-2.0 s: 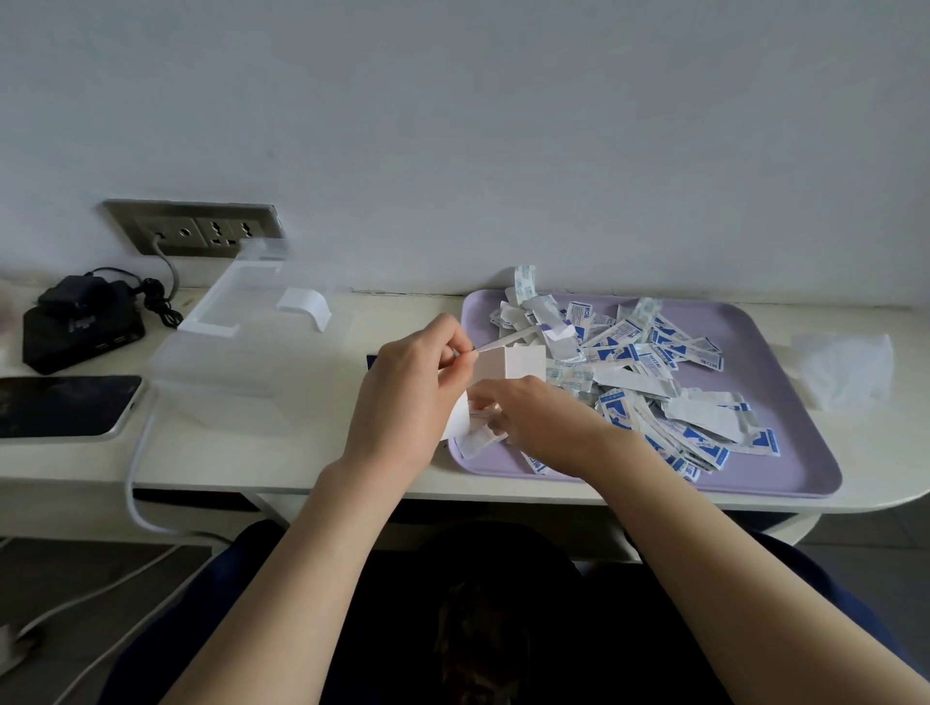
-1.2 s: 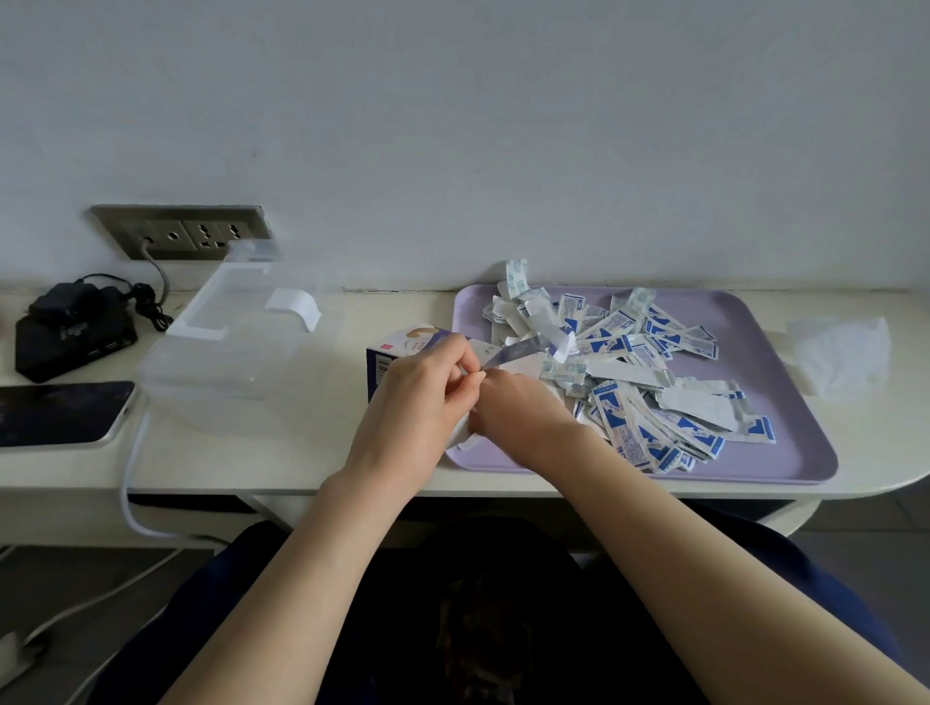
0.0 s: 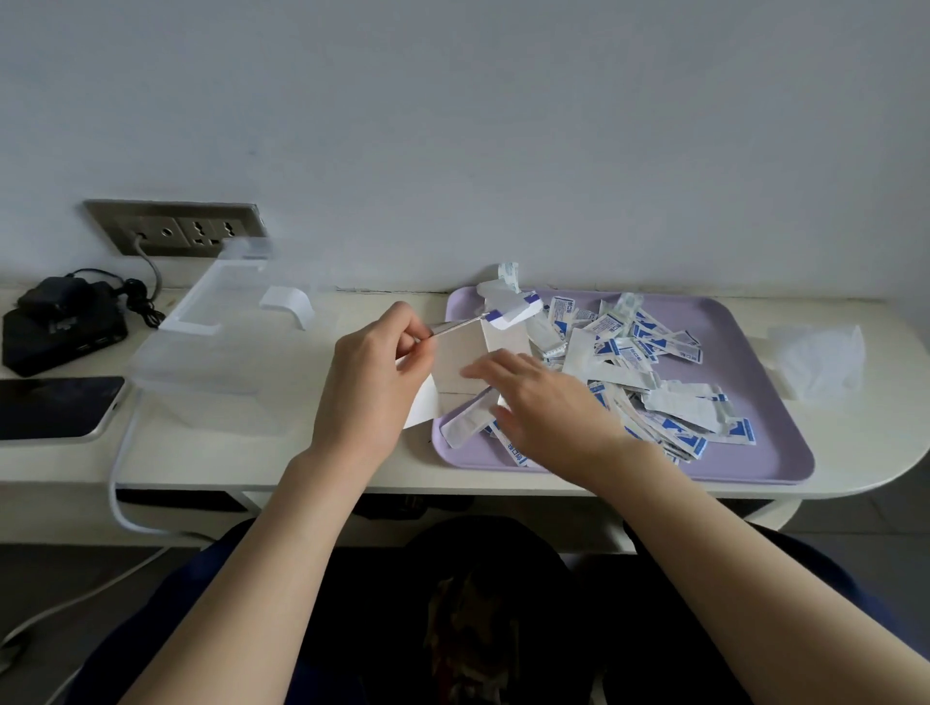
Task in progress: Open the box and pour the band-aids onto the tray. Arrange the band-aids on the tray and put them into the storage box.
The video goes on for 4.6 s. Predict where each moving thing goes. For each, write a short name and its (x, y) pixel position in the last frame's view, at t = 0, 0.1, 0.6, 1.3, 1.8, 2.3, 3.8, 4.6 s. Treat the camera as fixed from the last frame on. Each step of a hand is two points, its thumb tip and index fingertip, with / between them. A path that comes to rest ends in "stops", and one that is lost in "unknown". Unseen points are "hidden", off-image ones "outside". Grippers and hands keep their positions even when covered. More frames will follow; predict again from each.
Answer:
blue and white cardboard band-aid box: (443, 366) (443, 367) (420, 361) (389, 326) (400, 313) stops
few loose wrapped band-aids: (455, 399) (454, 399) (447, 396) (499, 362) (478, 363) stops
left hand: (422, 337)/(416, 347) (427, 338)/(418, 348) (395, 324)/(385, 336) (339, 310)/(334, 322) (383, 329)/(378, 304) (484, 435)/(483, 407) (454, 400)/(456, 395) (488, 411)/(472, 392)
right hand: (497, 399)/(459, 363) (497, 410)/(451, 375) (476, 385)/(459, 385) (566, 353)/(551, 350) (536, 353)/(560, 310) (522, 359)/(531, 351) (491, 402)/(485, 390) (488, 433)/(474, 393)

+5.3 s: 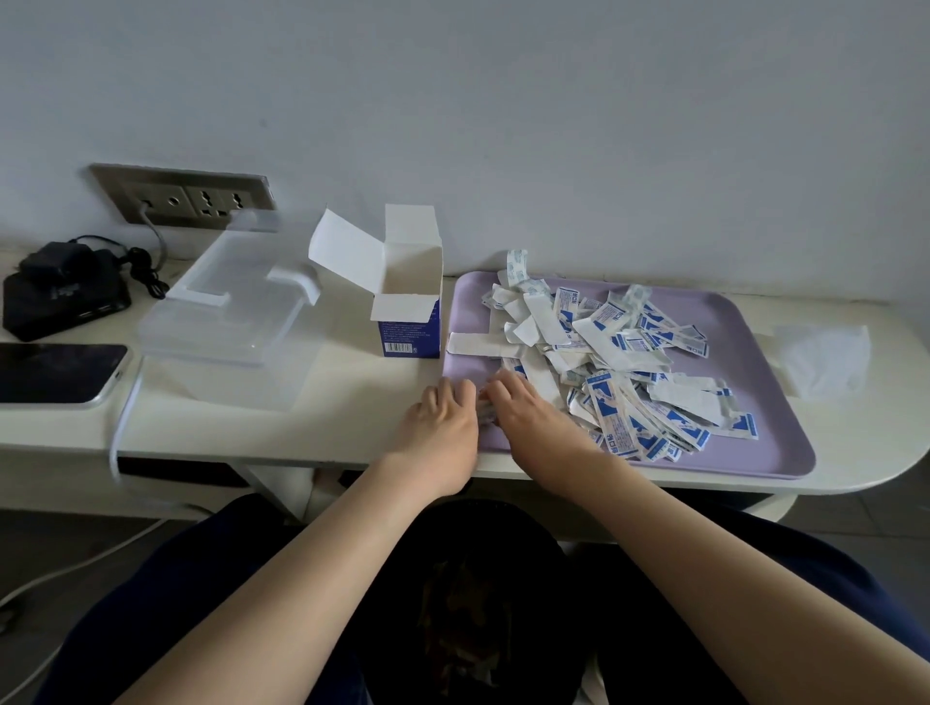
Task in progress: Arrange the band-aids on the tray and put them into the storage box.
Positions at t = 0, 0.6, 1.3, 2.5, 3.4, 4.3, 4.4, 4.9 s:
clear plastic storage box with hinged lid: (237, 315) (237, 315) (237, 315) (237, 315) (250, 309) (256, 343) (256, 342) (267, 342)
stack of pale wrapped band-aids: (485, 413) (493, 415) (508, 395) (332, 335) (210, 298) (195, 329) (187, 324) (157, 330)
left hand: (456, 422)/(463, 394) (497, 428)/(472, 403) (489, 405)/(490, 402) (293, 357)/(293, 365) (170, 320)/(181, 316) (160, 357)/(170, 362) (144, 354)/(154, 350) (133, 360)/(156, 383)
right hand: (511, 418)/(484, 388) (526, 428)/(496, 377) (526, 391)/(516, 364) (415, 384)/(402, 347) (276, 273)/(283, 292) (272, 305)/(279, 324) (267, 305)/(273, 313) (245, 257)/(240, 261)

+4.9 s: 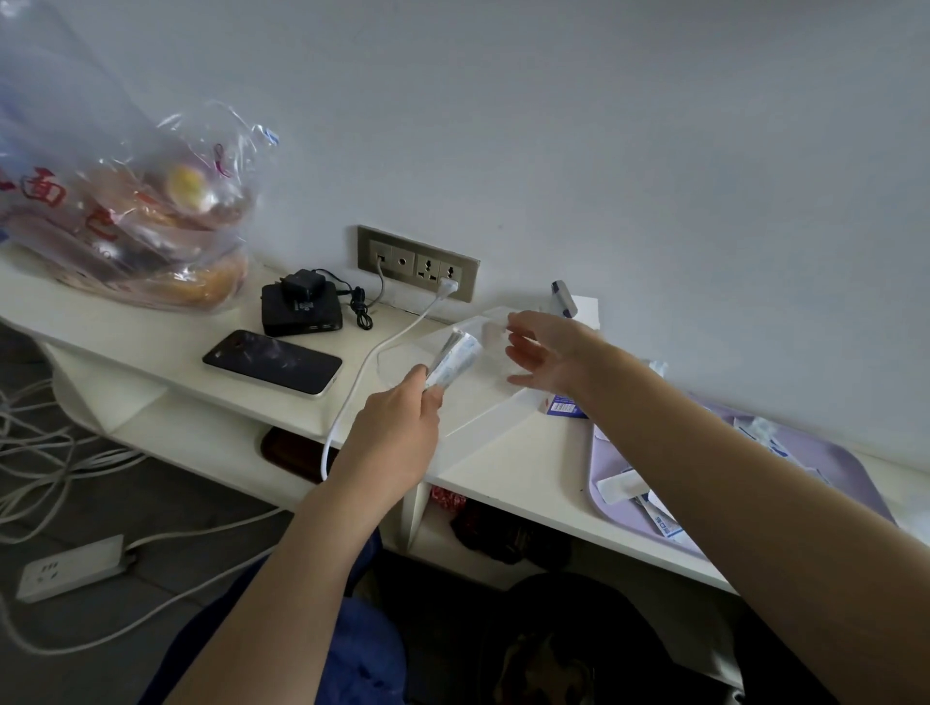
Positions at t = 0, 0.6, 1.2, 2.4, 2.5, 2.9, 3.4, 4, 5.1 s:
stack of pale wrapped band-aids: (452, 360) (464, 325) (480, 351) (427, 424) (420, 424) (430, 458) (432, 457) hidden (456, 448)
left hand: (433, 377)/(434, 397) (436, 341)/(434, 348) (474, 367)/(479, 389) (444, 424)/(409, 368) (447, 423)/(405, 365) (447, 424)/(403, 360) (449, 425)/(406, 367) (465, 409)/(473, 364) (628, 481)/(618, 457)
right hand: (502, 323)/(508, 326) (501, 409)/(493, 403) (498, 363)/(483, 374) (434, 431)/(447, 424) (439, 431)/(441, 431) (429, 422)/(442, 434) (435, 426)/(439, 431) (530, 416)/(527, 408) (658, 504)/(688, 471)

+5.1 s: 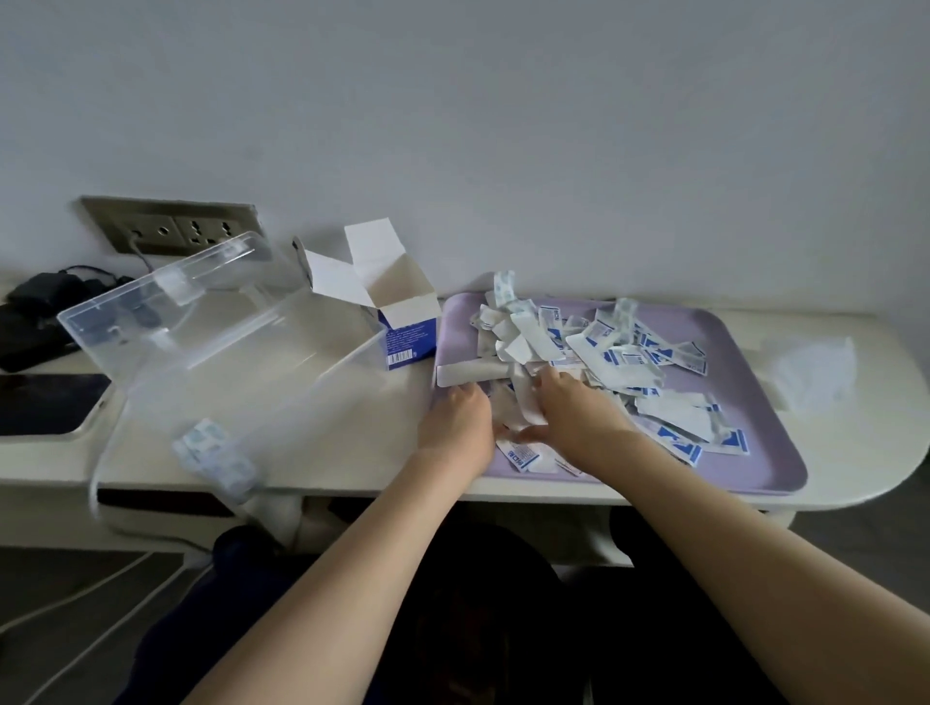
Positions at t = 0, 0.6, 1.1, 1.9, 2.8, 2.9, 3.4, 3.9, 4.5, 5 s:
stack of blue-printed wrapped band-aids: (509, 400) (477, 359) (483, 338) (490, 337) (504, 383) (503, 399) (495, 422) (493, 425) (484, 426) (487, 446)
left hand: (479, 417)/(470, 392) (474, 385)/(466, 371) (450, 333)/(446, 350) (463, 330)/(463, 348) (482, 376)/(493, 337) (480, 392)/(496, 357) (457, 423)/(465, 407) (449, 438)/(464, 402) (456, 426)/(473, 405) (458, 446)/(461, 418)
right hand: (506, 435)/(539, 388) (553, 360)/(549, 384) (551, 332)/(540, 357) (503, 350)/(499, 363) (518, 386)/(522, 395) (506, 394)/(507, 394) (507, 414)/(510, 405) (525, 440)/(493, 396) (504, 423)/(478, 405) (492, 445)/(485, 431)

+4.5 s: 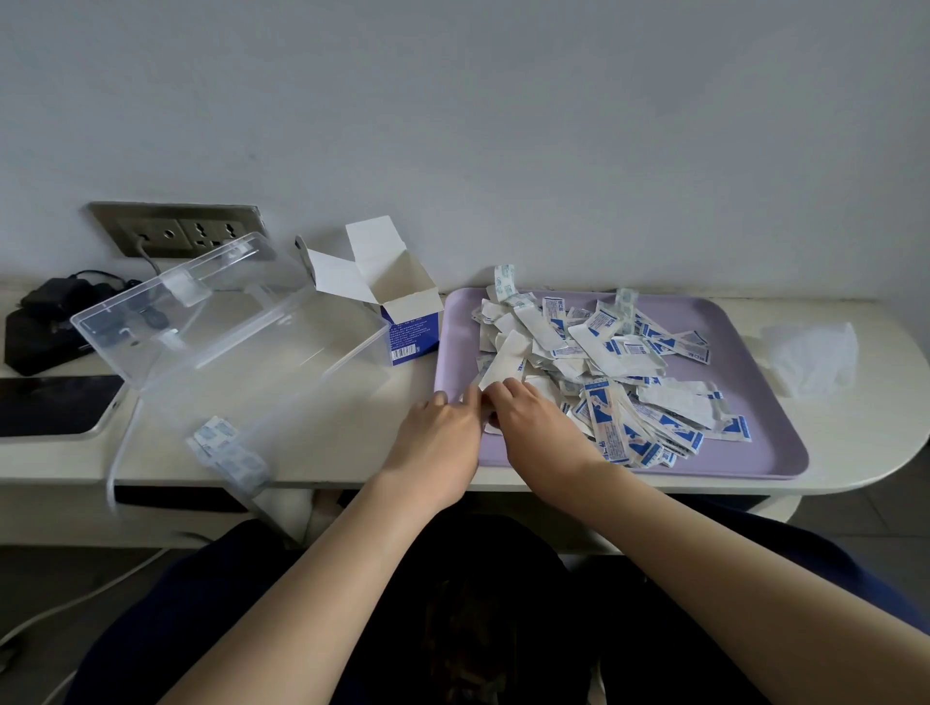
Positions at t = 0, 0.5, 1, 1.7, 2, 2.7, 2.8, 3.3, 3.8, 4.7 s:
stack of blue-printed wrapped band-aids: (487, 416) (489, 434) (474, 419) (325, 387) (171, 423) (201, 449) (198, 456) (233, 463) (232, 453) (232, 453)
left hand: (460, 417)/(476, 397) (462, 436)/(465, 409) (435, 407)/(444, 420) (295, 375)/(291, 383) (161, 411)/(152, 421) (197, 440)/(176, 396) (197, 440)/(174, 397) (198, 441)/(178, 398) (167, 436)/(167, 389) (474, 422)/(468, 393)
right hand: (506, 413)/(481, 396) (495, 435)/(488, 422) (497, 416)/(492, 417) (374, 386)/(379, 381) (209, 410)/(231, 405) (231, 427)/(256, 420) (247, 422)/(244, 429) (231, 426)/(247, 437) (184, 376)/(220, 368) (532, 384)/(548, 334)

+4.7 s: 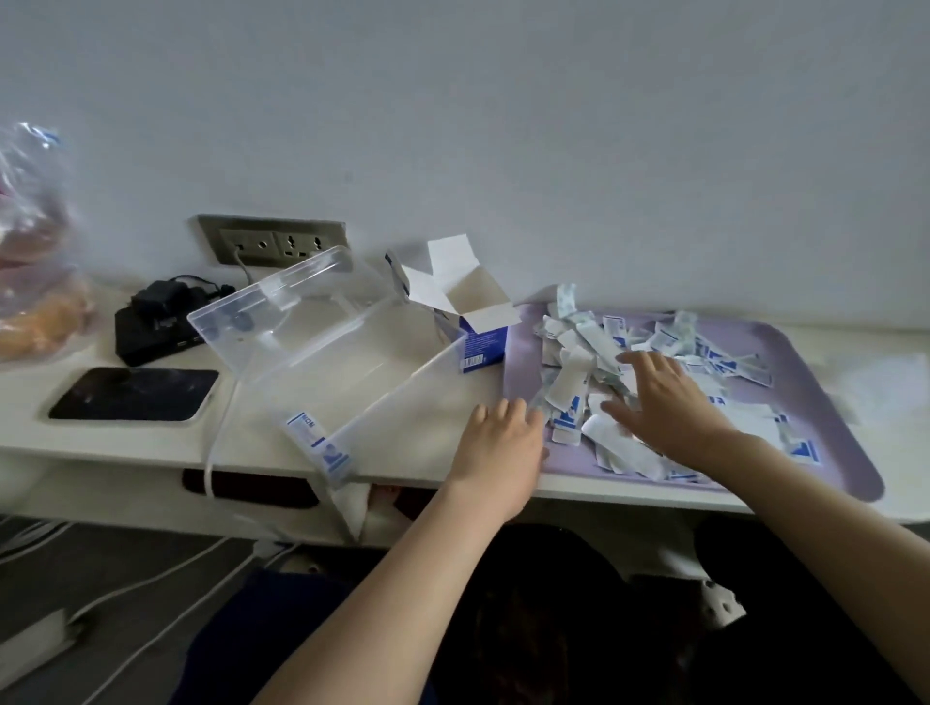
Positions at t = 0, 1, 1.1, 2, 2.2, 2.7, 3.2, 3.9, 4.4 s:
bunch of white and blue wrapped band-aids: (570, 381) (583, 371) (577, 355) (575, 328) (584, 337) (601, 355) (588, 366) (584, 390) (599, 409)
left hand: (548, 431)/(540, 403) (572, 388)/(562, 382) (568, 373)/(559, 368) (580, 352)/(597, 359) (559, 358)/(570, 353) (556, 372)/(574, 364) (566, 363)/(565, 328) (580, 376)/(580, 376) (589, 406)/(583, 410)
right hand: (601, 398)/(616, 351) (611, 338)/(607, 343) (613, 331)/(604, 331) (578, 368)/(572, 346) (593, 363)/(598, 365) (597, 367)/(594, 353) (602, 365)/(599, 349) (589, 398)/(582, 365) (605, 428)/(613, 395)

